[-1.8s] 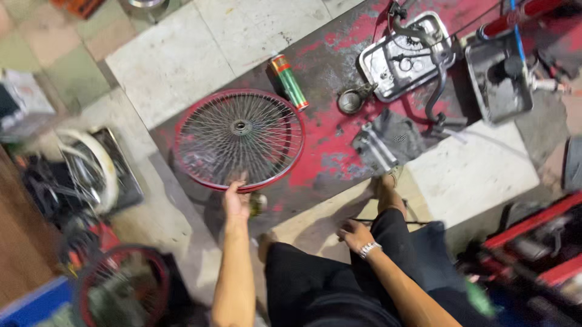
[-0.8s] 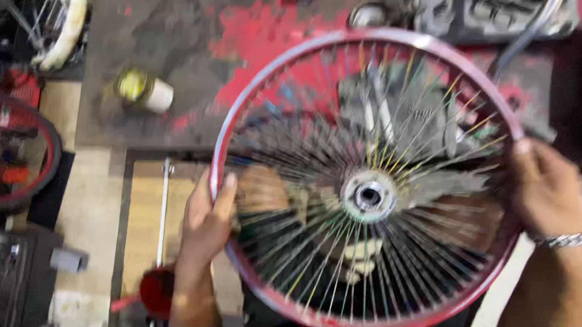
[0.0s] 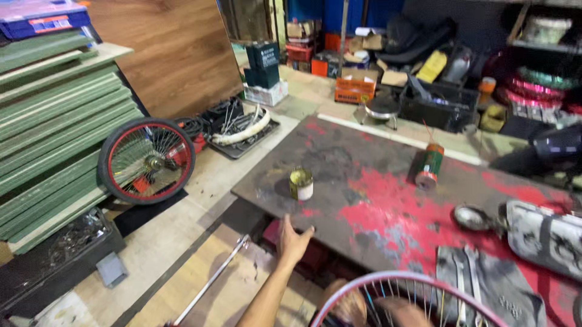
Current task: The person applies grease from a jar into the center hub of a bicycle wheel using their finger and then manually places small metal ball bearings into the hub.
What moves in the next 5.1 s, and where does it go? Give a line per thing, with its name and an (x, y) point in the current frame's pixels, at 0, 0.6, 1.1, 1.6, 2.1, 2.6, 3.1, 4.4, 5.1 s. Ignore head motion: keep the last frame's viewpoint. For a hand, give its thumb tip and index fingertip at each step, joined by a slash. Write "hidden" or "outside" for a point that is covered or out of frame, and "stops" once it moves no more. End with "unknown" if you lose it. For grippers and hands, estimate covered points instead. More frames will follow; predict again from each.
red-rimmed spoked bicycle wheel without tire: (409, 313) outside outside stops
open grease jar with white label: (301, 184) (304, 239) outside outside outside outside outside outside outside
left hand: (313, 227)/(288, 211) (326, 264)/(294, 227) outside outside outside outside outside outside outside
right hand: (383, 326)/(381, 297) outside outside outside outside outside outside outside outside

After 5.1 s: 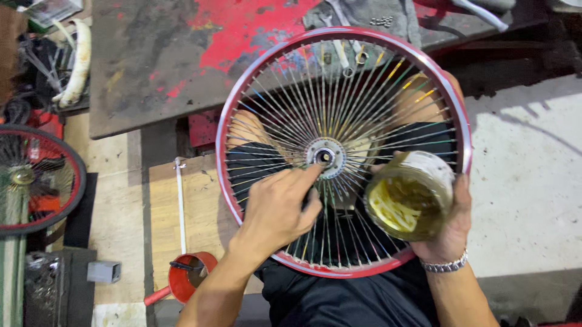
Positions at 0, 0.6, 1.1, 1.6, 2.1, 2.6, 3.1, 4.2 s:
open grease jar with white label: (410, 196) (400, 196) (410, 190) (388, 204) (388, 197) (372, 182) (369, 178) (413, 170)
left hand: (315, 192)/(320, 164) (351, 241)/(362, 194) (376, 247)/(365, 170) (373, 246)/(372, 156) (328, 231)/(377, 169) (343, 230)/(339, 184) (320, 228)/(321, 217) (310, 231)/(343, 178)
right hand: (468, 176)/(400, 156) (458, 171)/(395, 155) (446, 171)/(393, 170) (422, 167)/(381, 169) (426, 159)/(395, 156) (415, 159)/(368, 141) (412, 159)/(376, 139) (470, 163)/(427, 135)

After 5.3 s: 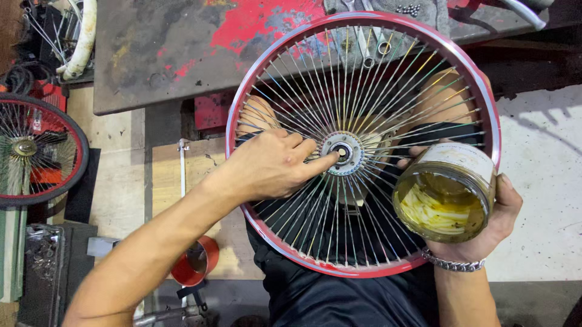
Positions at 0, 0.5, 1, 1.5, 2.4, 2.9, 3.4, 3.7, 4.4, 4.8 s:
open grease jar with white label: (445, 193) (442, 192) (442, 191) (440, 192) (442, 191) (441, 189) (433, 188) (426, 182) (421, 191) (413, 193)
left hand: (305, 173)/(334, 153) (308, 168)/(316, 154) (305, 184)/(330, 152) (320, 190)/(334, 155) (308, 161)/(333, 148) (300, 164)/(321, 150) (318, 205)/(340, 185) (326, 235)/(336, 214) (327, 269)/(346, 246) (323, 272)/(357, 252)
right hand: (508, 179)/(440, 151) (508, 177)/(435, 147) (509, 175)/(437, 151) (506, 178)/(434, 152) (509, 177)/(436, 151) (508, 174)/(435, 151) (503, 175)/(449, 145) (502, 183)/(462, 154) (488, 202)/(447, 148) (484, 201)/(441, 144)

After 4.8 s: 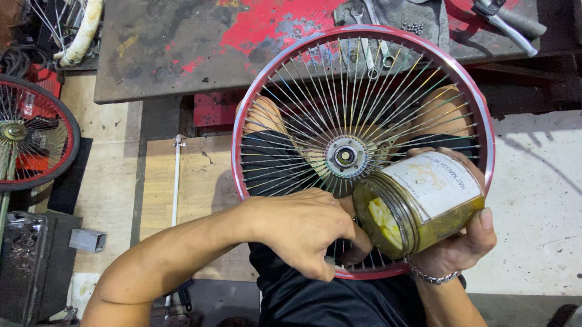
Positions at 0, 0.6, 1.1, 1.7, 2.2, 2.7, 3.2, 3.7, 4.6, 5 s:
open grease jar with white label: (417, 203) (451, 179) (439, 181) (400, 196) (393, 200) (390, 193) (389, 191) (391, 190) (391, 185) (399, 184)
left hand: (325, 273)/(359, 256) (328, 234)/(352, 220) (362, 220)/(364, 184) (387, 233)/(361, 147) (366, 236)/(355, 153) (337, 229)/(321, 185) (319, 202)/(333, 170) (330, 221)/(341, 180) (316, 201)/(342, 174) (319, 221)/(345, 189)
right hand: (487, 215)/(446, 158) (532, 172)/(468, 133) (479, 169)/(417, 141) (452, 173)/(404, 144) (442, 167)/(389, 146) (449, 170)/(404, 142) (449, 166)/(403, 146) (452, 167)/(404, 147) (437, 166)/(411, 141) (447, 166)/(421, 137)

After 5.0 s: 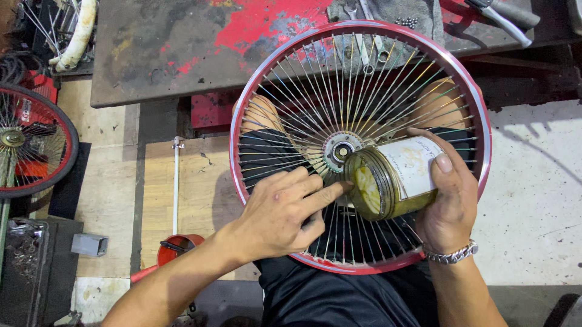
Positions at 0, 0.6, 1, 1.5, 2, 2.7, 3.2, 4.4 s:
open grease jar with white label: (395, 178) (394, 180) (427, 180) (428, 182) (426, 181) (426, 181) (443, 190) (414, 129)
left hand: (317, 217)/(342, 184) (323, 246)/(357, 219) (304, 190)/(322, 161) (319, 172)/(345, 145) (314, 158)/(343, 145) (318, 157)/(315, 146) (312, 141)/(313, 116) (404, 262)/(406, 235)
right hand: (441, 159)/(416, 132) (442, 162)/(416, 134) (488, 167)/(443, 143) (490, 171)/(442, 145) (486, 167)/(439, 145) (488, 165)/(437, 144) (512, 169)/(454, 157) (485, 94)/(430, 82)

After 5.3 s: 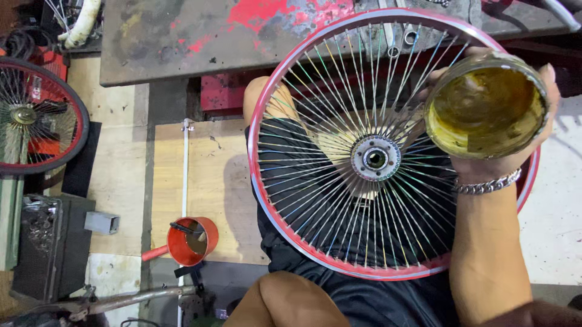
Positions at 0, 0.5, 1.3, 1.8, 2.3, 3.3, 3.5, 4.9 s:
open grease jar with white label: (486, 105) (466, 114) (426, 115) (430, 119) (504, 92) (499, 91) (496, 90) (494, 92)
left hand: (455, 316)/(459, 269) (424, 206)/(448, 146) (382, 167)/(387, 125) (393, 185)/(414, 126) (369, 183)/(401, 134) (362, 171)/(385, 153) (359, 172)/(379, 158) (361, 171)/(382, 118)
right hand: (555, 76)/(474, 74) (558, 70)/(474, 60) (507, 81)/(450, 61) (512, 84)/(454, 62) outside/(541, 49) outside/(542, 47) outside/(542, 48) outside/(542, 58)

